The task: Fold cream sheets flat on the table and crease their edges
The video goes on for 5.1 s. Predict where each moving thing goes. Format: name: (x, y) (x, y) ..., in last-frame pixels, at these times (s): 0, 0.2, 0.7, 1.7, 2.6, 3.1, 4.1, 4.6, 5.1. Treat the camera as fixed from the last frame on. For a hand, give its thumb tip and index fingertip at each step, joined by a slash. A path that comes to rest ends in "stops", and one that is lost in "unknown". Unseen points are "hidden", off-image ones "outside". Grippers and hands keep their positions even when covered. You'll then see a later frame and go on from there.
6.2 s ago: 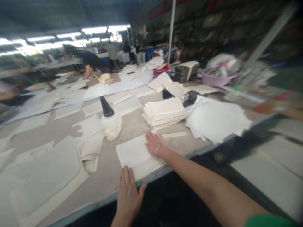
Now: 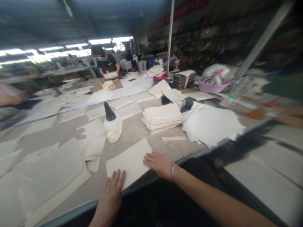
cream embossed sheet: (131, 163) (130, 148) (132, 158) (132, 159) (135, 159) (136, 158) (132, 165) (126, 169) (127, 170)
flat cream creasing stick: (173, 139) (173, 139) (173, 139) (173, 139) (173, 139) (173, 139) (170, 137) (160, 147) (149, 140)
left hand: (113, 190)/(124, 172) (116, 175)/(125, 162) (131, 158)/(127, 151) (124, 152)/(120, 147) (126, 154)/(118, 148) (125, 154)/(118, 148) (113, 151)/(115, 152) (136, 154)/(136, 147) (139, 153)/(139, 146)
right hand: (152, 168)/(143, 163) (151, 161)/(143, 156) (137, 154)/(135, 145) (133, 154)/(133, 143) (141, 150)/(144, 140) (131, 185)/(131, 166) (171, 140)/(171, 139) (156, 143)/(152, 142) (144, 141)/(146, 142)

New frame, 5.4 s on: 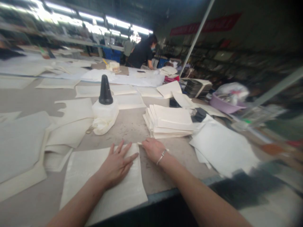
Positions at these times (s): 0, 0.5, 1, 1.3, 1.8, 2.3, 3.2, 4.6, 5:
flat cream creasing stick: (150, 146) (151, 150) (153, 159) (152, 147) (153, 155) (155, 167) (152, 152) (155, 168) (157, 177)
left hand: (131, 163)/(138, 155) (129, 163)/(138, 158) (129, 165)/(140, 163) (128, 166)/(141, 165) (131, 167)/(139, 168) (132, 168)/(138, 169) (131, 168)/(141, 169) (131, 169)/(137, 168) (130, 168)/(137, 168)
right hand: (143, 146)/(144, 148) (145, 150)/(146, 153) (148, 162)/(149, 164) (146, 148)/(146, 150) (148, 157)/(147, 159) (149, 169)/(150, 171) (147, 152)/(146, 154) (150, 171)/(149, 172) (152, 181)/(151, 181)

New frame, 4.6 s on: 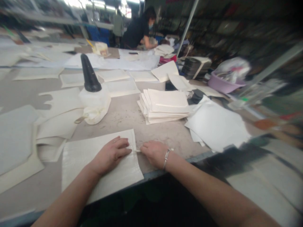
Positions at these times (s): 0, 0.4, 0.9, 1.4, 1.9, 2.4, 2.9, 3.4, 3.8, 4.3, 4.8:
flat cream creasing stick: (150, 151) (151, 158) (151, 152) (152, 143) (151, 139) (148, 139) (148, 139) (148, 138) (148, 136) (147, 138) (147, 140)
left hand: (126, 153)/(132, 152) (125, 152)/(132, 152) (120, 146)/(118, 133) (103, 135)/(100, 140) (128, 151)/(133, 141) (131, 152)/(134, 143) (130, 154)/(134, 148) (129, 154)/(135, 148) (130, 154)/(135, 148) (127, 169)/(134, 152) (95, 200)/(122, 180)
right hand: (145, 154)/(144, 154) (147, 162)/(146, 162) (146, 156)/(147, 157) (147, 143)/(147, 146) (145, 139)/(147, 141) (142, 138)/(144, 142) (143, 141)/(143, 143) (144, 141)/(142, 142) (144, 139)/(143, 141) (145, 141)/(143, 142) (144, 143)/(143, 144)

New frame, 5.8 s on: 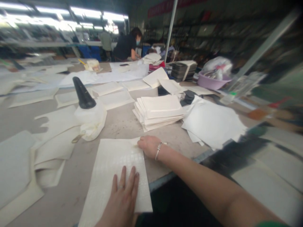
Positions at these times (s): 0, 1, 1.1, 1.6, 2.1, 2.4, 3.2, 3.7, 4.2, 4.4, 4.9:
cream embossed sheet: (118, 180) (117, 181) (117, 181) (117, 181) (119, 181) (118, 170) stops
flat cream creasing stick: (146, 144) (145, 145) (146, 149) (148, 158) (148, 160) (145, 141) (144, 146) (147, 156) (150, 164) (148, 153) (150, 162)
left hand: (136, 208)/(139, 175) (133, 209)/(138, 178) (132, 210)/(138, 178) (128, 212)/(139, 179) (129, 209)/(139, 179) (144, 193)/(138, 170) (124, 199)/(138, 183) (124, 199)/(138, 182) (124, 199)/(138, 183) stops
right hand: (142, 146)/(141, 147) (142, 147)/(140, 149) (142, 150)/(141, 151) (145, 164)/(144, 165) (144, 163)/(144, 163) (140, 141)/(140, 143) (141, 150)/(141, 151) (144, 161)/(143, 162) (148, 171)/(148, 171) (143, 157)/(143, 157) (146, 168)/(145, 169)

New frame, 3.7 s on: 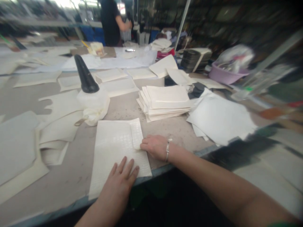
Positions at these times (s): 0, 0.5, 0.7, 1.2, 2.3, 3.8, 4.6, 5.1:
flat cream creasing stick: (149, 145) (151, 153) (150, 142) (151, 151) (151, 151) (144, 129) (152, 154) (154, 151)
left hand: (124, 183)/(139, 169) (124, 182)/(138, 169) (125, 182)/(138, 169) (125, 181)/(138, 170) (130, 179)/(134, 173) (130, 178)/(134, 174) (132, 179)/(135, 173) (107, 148)/(96, 136)
right hand: (146, 149)/(145, 150) (149, 159)/(149, 159) (145, 145)/(145, 146) (147, 157)/(147, 157) (147, 157)/(146, 157) (141, 130)/(139, 132) (149, 162)/(147, 161) (148, 153)/(151, 155)

